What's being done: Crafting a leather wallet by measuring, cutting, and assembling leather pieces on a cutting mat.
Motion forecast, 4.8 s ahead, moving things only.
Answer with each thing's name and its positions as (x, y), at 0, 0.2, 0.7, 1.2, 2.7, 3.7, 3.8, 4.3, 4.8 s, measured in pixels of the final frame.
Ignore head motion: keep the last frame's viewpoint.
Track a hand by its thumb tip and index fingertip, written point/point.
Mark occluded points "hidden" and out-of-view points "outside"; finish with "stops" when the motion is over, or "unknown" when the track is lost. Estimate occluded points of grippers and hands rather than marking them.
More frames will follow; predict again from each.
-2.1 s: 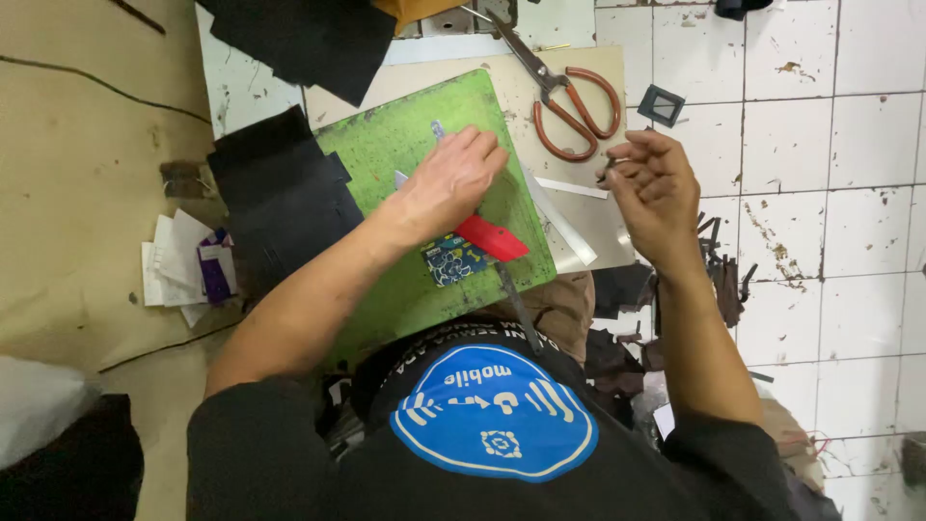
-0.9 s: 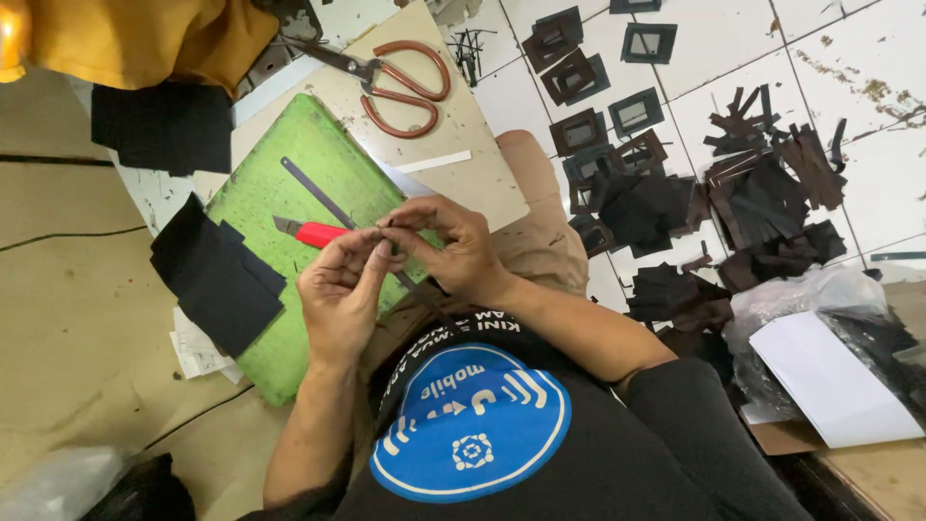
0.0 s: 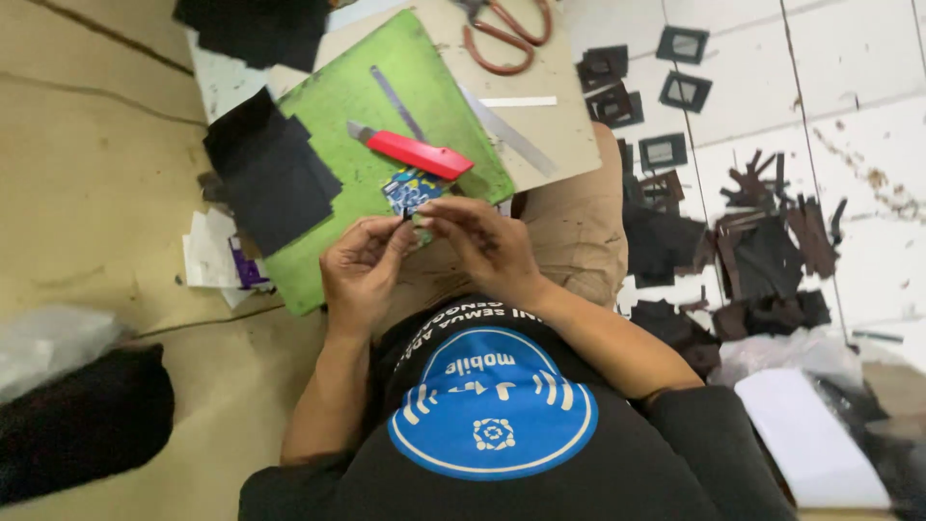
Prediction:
red utility knife: (412, 152) (412, 152) (395, 128) (434, 119) (440, 145) (622, 216) (620, 223) (517, 235) (477, 218)
metal straightedge with attached blue card: (431, 181) (431, 181) (431, 181) (431, 181) (431, 181) (577, 116) (574, 124) (475, 159) (445, 145)
black leather wallet panel: (272, 174) (272, 174) (272, 174) (272, 174) (261, 168) (267, 160) (336, 153) (399, 146) (400, 163)
thin black leather strip: (409, 219) (300, 226) (310, 106) outside hidden hidden hidden hidden hidden
left hand: (411, 229)/(406, 217) (291, 234)/(291, 220) (316, 116)/(313, 102) outside (274, 185)/(212, 189) (259, 161)/(240, 135) (338, 116)/(334, 99) (400, 79)/(395, 53) (408, 102)/(402, 77)
right hand: (437, 225)/(429, 203) (478, 191)/(478, 171) (438, 157)/(435, 143) (476, 141)/(472, 121) (461, 180)/(459, 136) (590, 218)/(606, 214) (586, 222)/(607, 186) (507, 242)/(510, 205) (477, 225)/(473, 187)

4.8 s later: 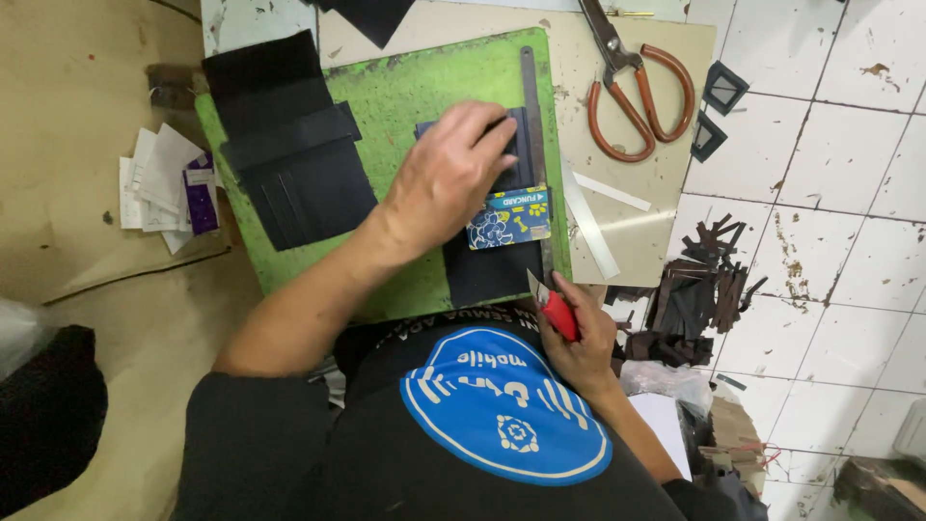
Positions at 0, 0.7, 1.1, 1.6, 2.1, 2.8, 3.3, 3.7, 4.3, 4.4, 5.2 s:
red utility knife: (556, 311) (559, 310) (560, 309) (557, 308) (555, 308) (547, 305) (544, 305) (544, 306) (596, 304) (622, 291) (558, 305)
left hand: (513, 152)/(516, 121) (518, 170)/(527, 143) (514, 169)/(526, 140) (495, 169)/(524, 132) (496, 171)/(525, 135) (518, 176)/(523, 136) (536, 213)/(526, 137) stops
right hand: (541, 306)/(556, 272) (538, 300)/(553, 273) (540, 300)/(554, 274) (543, 312)/(555, 273) (542, 313)/(556, 274) (547, 322)/(554, 272) (550, 322)/(554, 272) (547, 322)/(554, 273) (573, 304)/(588, 265) (588, 291)/(612, 260) (548, 320)/(559, 282)

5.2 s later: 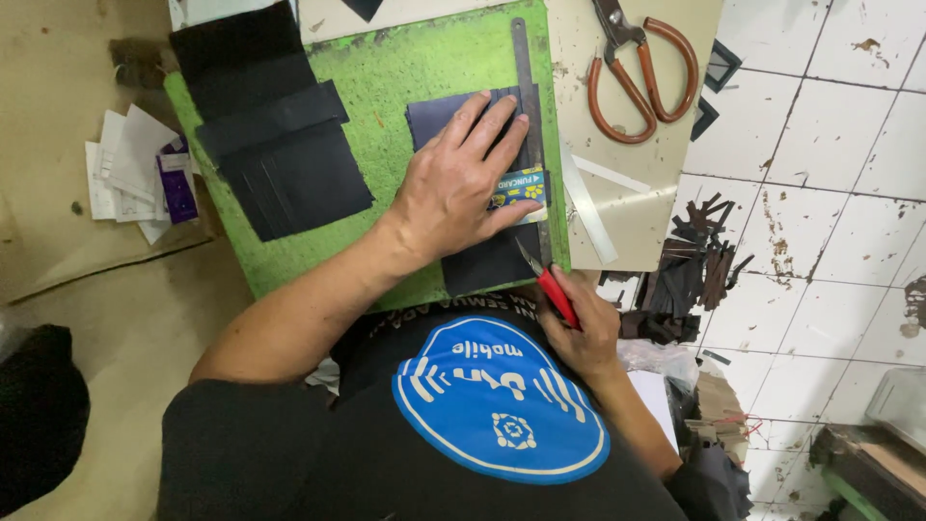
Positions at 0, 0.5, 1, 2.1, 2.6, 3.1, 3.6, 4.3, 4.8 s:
red utility knife: (554, 291) (553, 294) (557, 294) (553, 292) (554, 291) (552, 293) (549, 292) (606, 234) (561, 156)
right hand: (544, 305)/(555, 268) (541, 303)/(553, 266) (541, 303)/(552, 268) (540, 305)/(551, 267) (543, 305)/(552, 266) (541, 306)/(552, 269) (543, 307)/(553, 272) (584, 267)/(621, 214) (552, 199)/(577, 140)

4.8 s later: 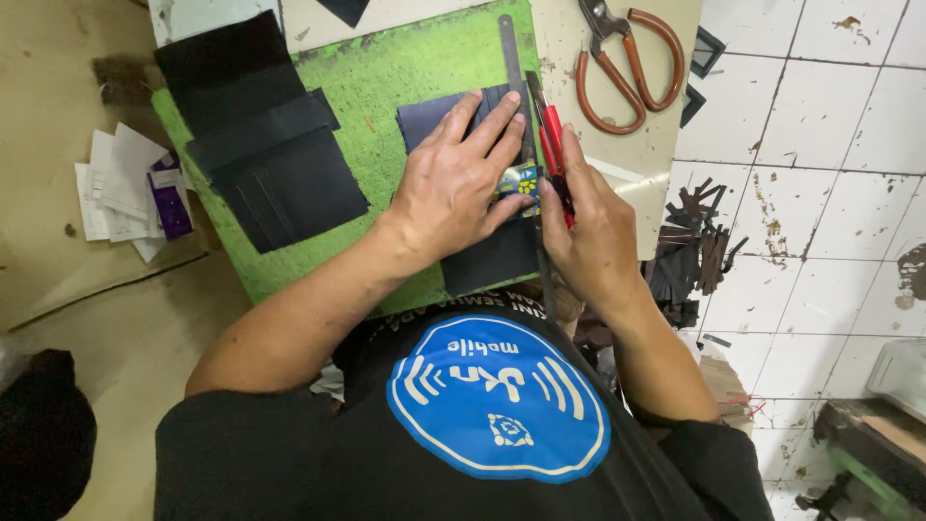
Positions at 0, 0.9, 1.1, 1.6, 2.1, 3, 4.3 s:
red utility knife: (551, 145) (612, 252) (577, 174) (553, 151) (613, 254) (571, 261) (664, 264)
metal straightedge with attached blue card: (528, 184) (535, 187) (537, 187) (532, 183) (539, 190) (539, 179) (589, 188)
left hand: (522, 194)/(519, 116) (530, 194)/(525, 115) (530, 197)/(526, 117) (527, 196)/(526, 121) (534, 196)/(530, 119) (531, 190)/(528, 108) (432, 212)/(420, 193)
right hand: (545, 189)/(566, 127) (605, 301)/(628, 241) (572, 221)/(592, 158) (553, 207)/(565, 141) (606, 305)/(631, 245) (563, 306)/(577, 250) (616, 274)/(666, 250)

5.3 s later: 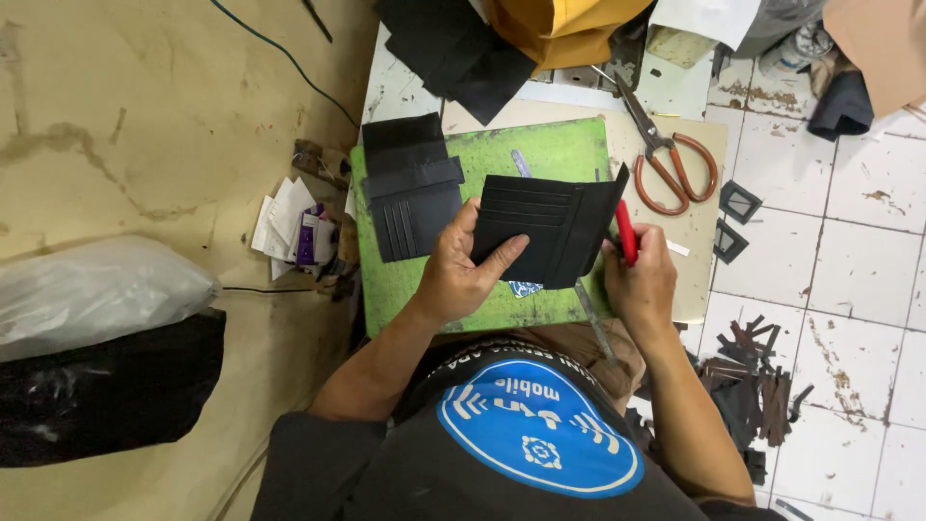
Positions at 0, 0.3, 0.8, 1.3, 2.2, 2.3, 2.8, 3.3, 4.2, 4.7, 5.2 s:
red utility knife: (625, 232) (695, 221) (855, 78) (736, 223) (693, 370) (698, 371) (703, 395) (624, 371) (589, 347) (588, 344) (583, 343)
metal straightedge with attached blue card: (557, 268) (557, 268) (557, 268) (557, 268) (647, 268) (655, 268) (679, 279) (599, 267) (565, 247) stops
black leather wallet panel: (543, 229) (544, 226) (488, 194) (485, 161) (480, 105) (480, 105) (480, 105) (480, 105) (480, 105) (480, 105) hidden
black leather wallet panel: (411, 185) (411, 185) (411, 185) (411, 185) (390, 195) (388, 189) (533, 252) (531, 239) stops
left hand: (535, 243)/(526, 213) (528, 241)/(520, 214) (454, 198)/(442, 157) unknown
right hand: (602, 245)/(628, 233) (659, 220)/(680, 216) (792, 118)/(828, 106) (701, 233)/(722, 229) (648, 360)/(676, 344) (651, 358)/(685, 336) (665, 367)/(687, 347) (598, 360)/(618, 330) (571, 340)/(583, 311) stops

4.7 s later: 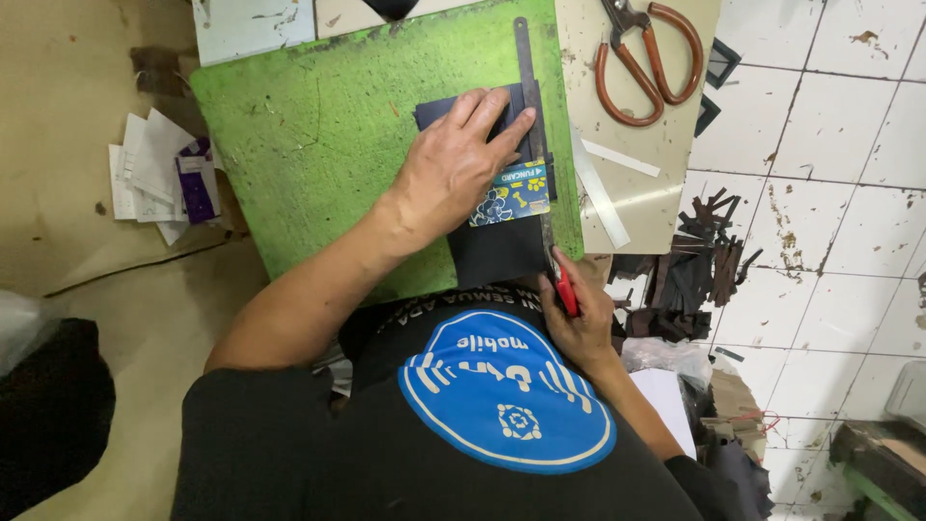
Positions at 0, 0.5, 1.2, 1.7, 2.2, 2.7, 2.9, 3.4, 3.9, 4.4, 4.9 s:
red utility knife: (564, 289) (559, 290) (554, 289) (552, 290) (552, 290) (550, 286) (551, 285) (551, 285) (611, 265) (596, 208) (601, 215)
left hand: (513, 149)/(527, 108) (513, 147)/(525, 109) (512, 149)/(526, 108) (512, 150)/(525, 110) (517, 153)/(526, 109) (533, 180)/(526, 107) stops
right hand: (542, 284)/(556, 251) (541, 286)/(554, 253) (542, 293)/(557, 254) (541, 295)/(555, 253) (543, 298)/(555, 254) (543, 297)/(556, 251) (542, 296)/(556, 250) (543, 296)/(555, 249) (577, 271)/(598, 237) (578, 239)/(610, 179) (570, 246)/(606, 192)

